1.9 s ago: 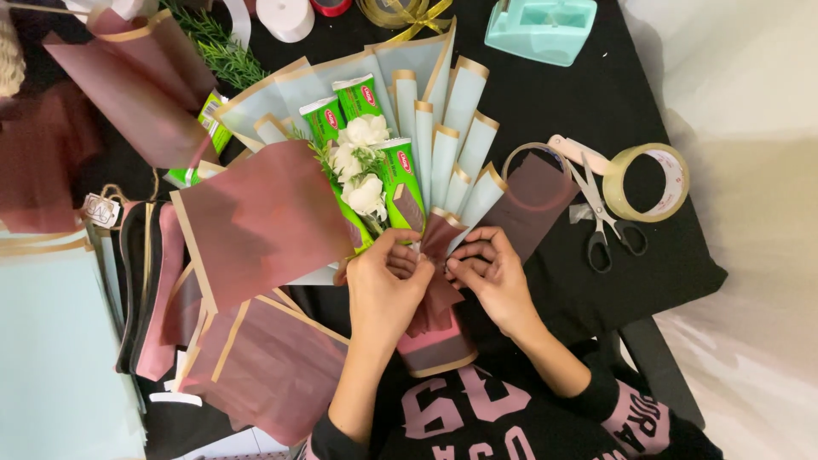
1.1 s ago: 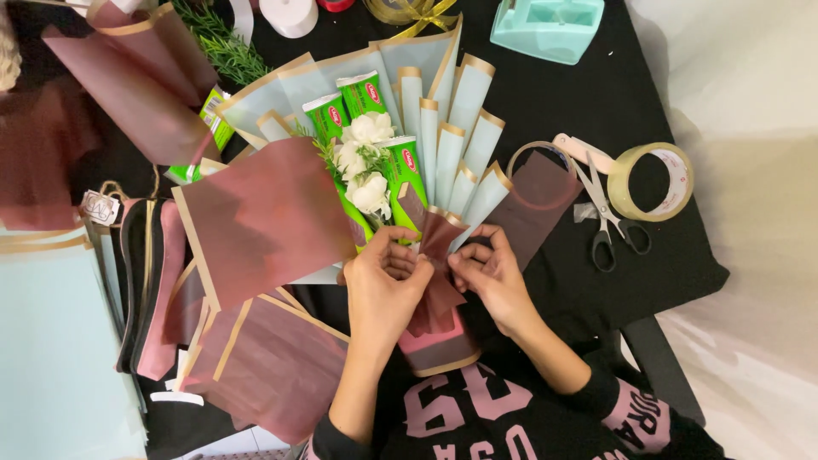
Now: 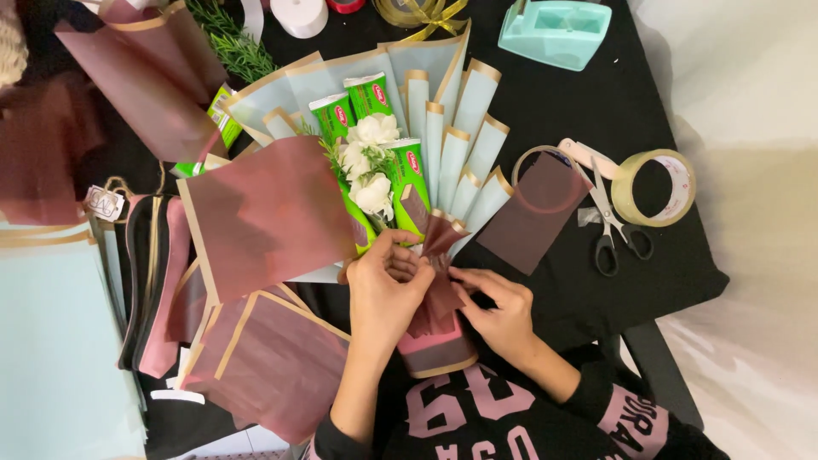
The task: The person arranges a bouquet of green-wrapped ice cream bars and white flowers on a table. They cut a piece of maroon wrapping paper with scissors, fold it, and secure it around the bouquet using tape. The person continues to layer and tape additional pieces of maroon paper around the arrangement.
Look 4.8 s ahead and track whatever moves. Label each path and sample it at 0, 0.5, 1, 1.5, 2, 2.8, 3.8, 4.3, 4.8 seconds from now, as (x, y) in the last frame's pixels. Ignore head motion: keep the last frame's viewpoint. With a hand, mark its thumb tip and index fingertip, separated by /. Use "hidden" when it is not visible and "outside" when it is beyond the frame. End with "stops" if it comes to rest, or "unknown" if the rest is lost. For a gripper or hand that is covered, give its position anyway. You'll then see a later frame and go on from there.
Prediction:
small pleated maroon paper piece: (438, 259) (439, 259) (438, 259) (439, 248) (433, 245) (428, 252) (431, 261) (432, 262) (439, 279)
left hand: (423, 263)/(418, 247) (421, 263)/(416, 245) (420, 264)/(415, 246) (419, 264)/(414, 245) (406, 264)/(393, 233) (374, 300)/(382, 279) (396, 286)/(393, 256) (373, 321)/(384, 305) (235, 416)/(218, 419)
right hand: (452, 285)/(449, 274) (468, 288)/(450, 268) (470, 281)/(447, 269) (441, 272)/(420, 265) (420, 279)/(411, 268) (427, 283)/(399, 260) (427, 277)/(406, 252) (424, 265)/(414, 258) (433, 263)/(410, 251)

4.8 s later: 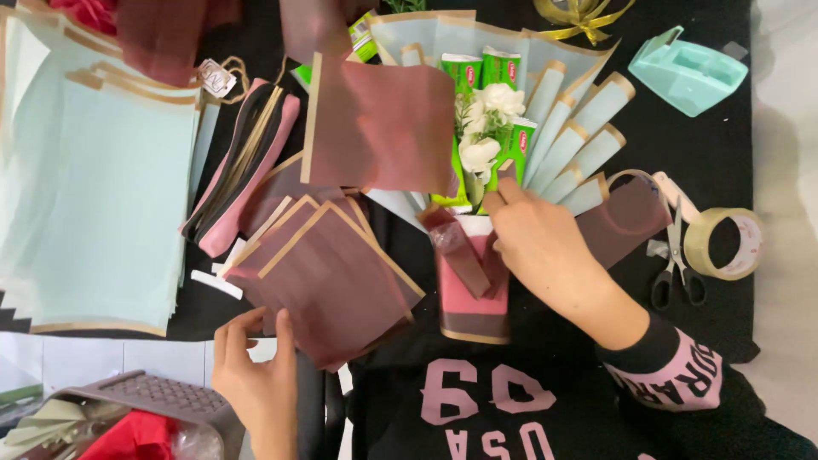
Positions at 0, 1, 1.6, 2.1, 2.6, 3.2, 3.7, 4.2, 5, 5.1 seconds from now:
maroon gold-edged paper sheet: (335, 284) (312, 300) (317, 284) (473, 267) (486, 299) (507, 261) (490, 256) (510, 244) (542, 243) (547, 243)
small pleated maroon paper piece: (492, 262) (514, 222) stops
left hand: (285, 314)/(268, 312) (283, 319)/(280, 323) (285, 320)/(278, 293) (435, 294)/(425, 256) (456, 208)/(477, 216) (503, 262)/(488, 241) (526, 328)/(505, 302) (493, 269)/(495, 266) (494, 238)/(485, 245) (495, 240)/(487, 247)
right hand: (516, 236)/(500, 218) (365, 312)/(358, 281) (384, 326)/(371, 256) (481, 285)/(482, 270) (513, 307)/(501, 274) (560, 285)/(569, 242) (545, 321)/(536, 219) (547, 265)/(556, 203) (530, 250)/(544, 241) (529, 245)/(546, 232)

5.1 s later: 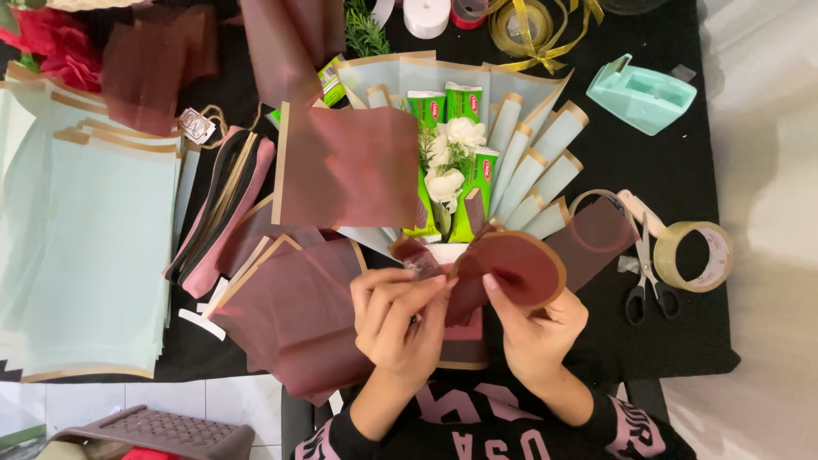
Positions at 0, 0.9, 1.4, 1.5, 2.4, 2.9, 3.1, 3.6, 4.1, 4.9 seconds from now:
maroon gold-edged paper sheet: (498, 275) (504, 250) (516, 270) (523, 283) (522, 283) (539, 307) (534, 309) (495, 330) (498, 293) (480, 265)
left hand: (448, 275)/(438, 284) (473, 299)/(485, 269) (462, 307)/(472, 291) (473, 305)/(470, 282) (474, 288)/(474, 284) (502, 337)/(499, 285) (502, 316)/(501, 293) (475, 312)/(491, 324) (478, 281)/(485, 272) (471, 277)/(472, 272)
right hand: (484, 276)/(500, 262) (495, 298)/(517, 327) (506, 293)/(509, 264) (509, 300)/(504, 274) (510, 308)/(501, 294) (502, 289)/(503, 261) (493, 297)/(509, 288) (529, 321)/(506, 323) (509, 273)/(512, 272) (485, 276)/(491, 265)

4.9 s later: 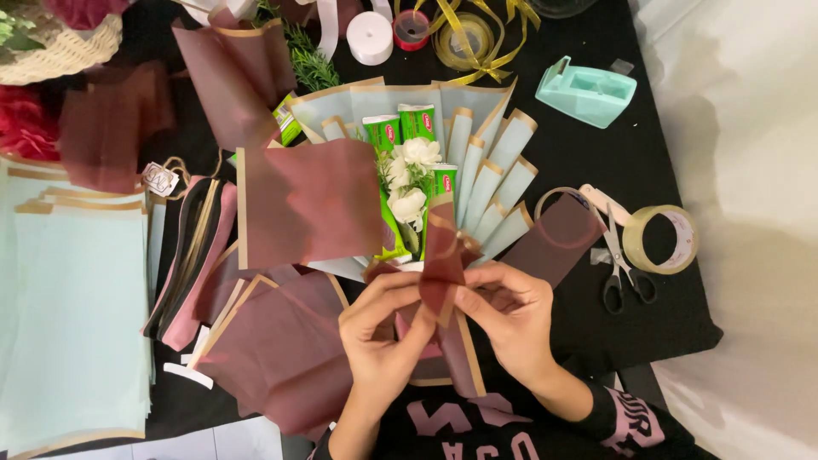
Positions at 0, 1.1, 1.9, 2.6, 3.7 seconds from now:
maroon gold-edged paper sheet: (445, 284) (315, 295) (326, 283) (336, 275) (336, 275)
small piece of clear tape: (622, 66) (621, 77) (592, 127) (584, 128) (598, 116)
left hand: (435, 297)/(435, 293) (323, 314)/(313, 307) (333, 300)/(323, 296) (342, 296)/(334, 289) (342, 297)/(333, 286)
right hand: (452, 293)/(457, 281) (621, 66)/(621, 71) (586, 152)/(598, 147) (578, 155)/(583, 135) (586, 116)/(612, 109)

